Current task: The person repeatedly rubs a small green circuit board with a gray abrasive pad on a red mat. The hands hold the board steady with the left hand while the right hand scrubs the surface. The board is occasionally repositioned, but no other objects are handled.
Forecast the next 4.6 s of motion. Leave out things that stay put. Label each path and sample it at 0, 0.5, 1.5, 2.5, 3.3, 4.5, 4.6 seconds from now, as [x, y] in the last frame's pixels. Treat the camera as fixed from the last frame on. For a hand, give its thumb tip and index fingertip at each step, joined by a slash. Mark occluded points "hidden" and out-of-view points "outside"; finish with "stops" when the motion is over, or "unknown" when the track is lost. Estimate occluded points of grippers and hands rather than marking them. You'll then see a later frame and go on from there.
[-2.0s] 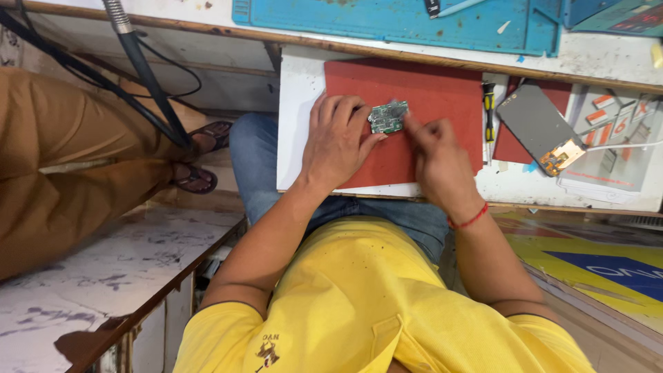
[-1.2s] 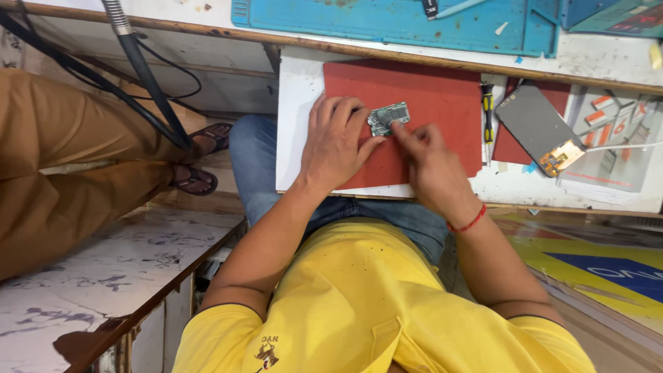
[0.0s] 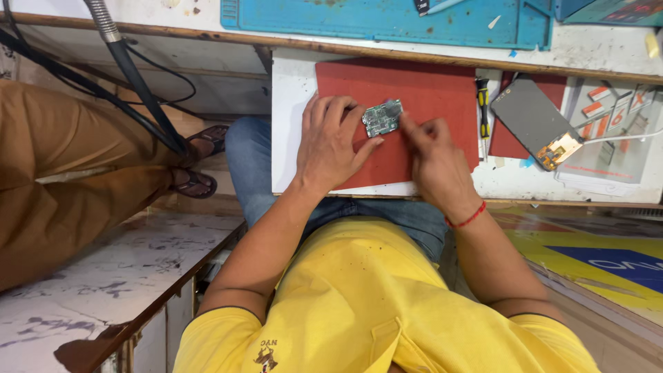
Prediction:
small gray scrubbing brush: [395, 109] [397, 109] [378, 128] [376, 124] [384, 114] [394, 105] [373, 132]
right hand: [420, 153]/[401, 118] [415, 151]/[399, 113] [418, 157]/[393, 124] [405, 160]/[383, 129] [410, 155]/[387, 125] [415, 156]/[394, 123] [413, 163]/[386, 131]

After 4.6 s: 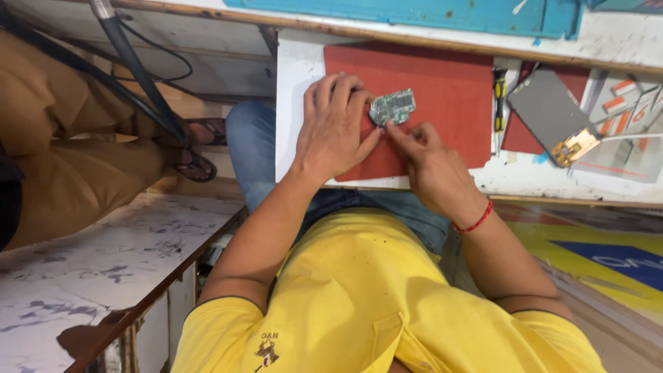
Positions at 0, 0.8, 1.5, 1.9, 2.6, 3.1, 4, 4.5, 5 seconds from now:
small green circuit board: [393, 108] [389, 109] [391, 111] [395, 93] [393, 108] stops
small gray scrubbing brush: [381, 117] [402, 97] [404, 99] [385, 99] [381, 111] [381, 116] [388, 109] [387, 111] [381, 106]
right hand: [421, 151]/[395, 117] [426, 149]/[406, 111] [425, 146]/[408, 112] [422, 142]/[402, 107] [424, 143]/[401, 111] [420, 150]/[399, 114] [420, 141]/[402, 108] [423, 147]/[405, 111] [415, 141]/[396, 108]

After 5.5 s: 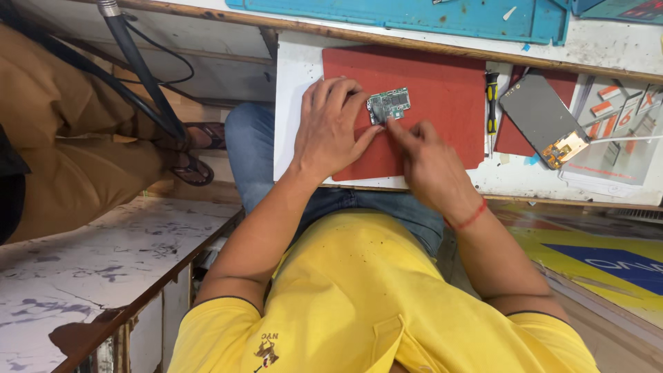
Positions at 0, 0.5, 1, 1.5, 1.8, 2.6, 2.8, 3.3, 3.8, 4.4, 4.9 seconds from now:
small gray scrubbing brush: [380, 113] [386, 108] [397, 86] [391, 107] [382, 112] [402, 86] [392, 102] [395, 95] [392, 100] [374, 115] [389, 107]
right hand: [409, 148]/[389, 114] [417, 142]/[395, 112] [425, 139]/[400, 106] [430, 132]/[406, 104] [411, 140]/[395, 112] [422, 141]/[402, 109] [419, 141]/[399, 109] [419, 146]/[401, 111] [415, 140]/[402, 109] [414, 148]/[392, 113] [417, 144]/[395, 112]

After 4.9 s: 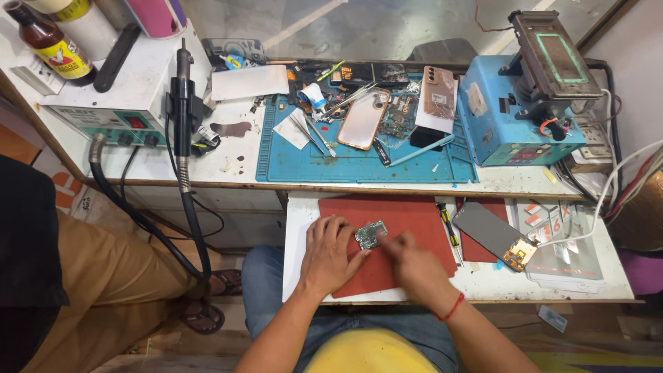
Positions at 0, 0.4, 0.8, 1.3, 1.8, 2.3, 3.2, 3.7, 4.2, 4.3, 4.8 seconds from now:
small gray scrubbing brush: [371, 232] [378, 222] [367, 237] [367, 237] [367, 233] [370, 230] [376, 219] [368, 233] [370, 229] [378, 218] [372, 239]
right hand: [398, 259]/[376, 235] [401, 253]/[385, 231] [397, 263]/[374, 239] [397, 263]/[375, 238] [399, 260]/[378, 237] [402, 259]/[379, 234] [397, 249]/[381, 228] [393, 258]/[374, 236] [405, 256]/[381, 233] [404, 248]/[387, 225] [402, 261]/[382, 240]

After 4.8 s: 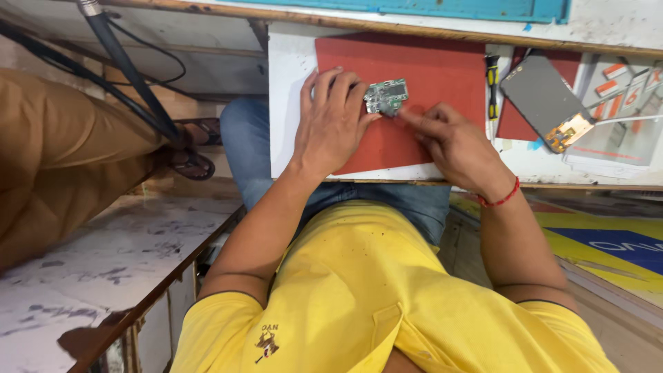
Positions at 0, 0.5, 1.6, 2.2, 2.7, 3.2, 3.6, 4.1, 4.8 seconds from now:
small gray scrubbing brush: [388, 109] [398, 90] [393, 96] [385, 95] [383, 102] [386, 94] [400, 80] [402, 74] [392, 91]
right hand: [423, 139]/[402, 111] [443, 121]/[414, 97] [425, 140]/[404, 102] [421, 137]/[399, 105] [416, 141]/[393, 109] [420, 133]/[398, 101] [425, 124]/[409, 92] [424, 120]/[410, 84] [423, 123]/[404, 93]

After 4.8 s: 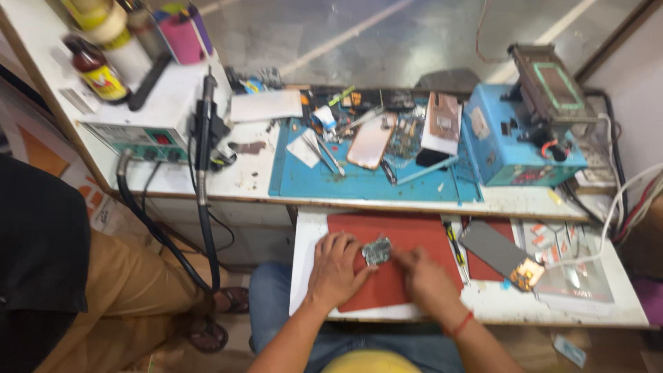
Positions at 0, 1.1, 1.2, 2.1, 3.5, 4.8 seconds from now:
right hand: [408, 270]/[392, 248] [404, 282]/[384, 256] [406, 280]/[384, 257] [406, 281]/[387, 256] [404, 270]/[391, 249] [404, 283]/[389, 258]

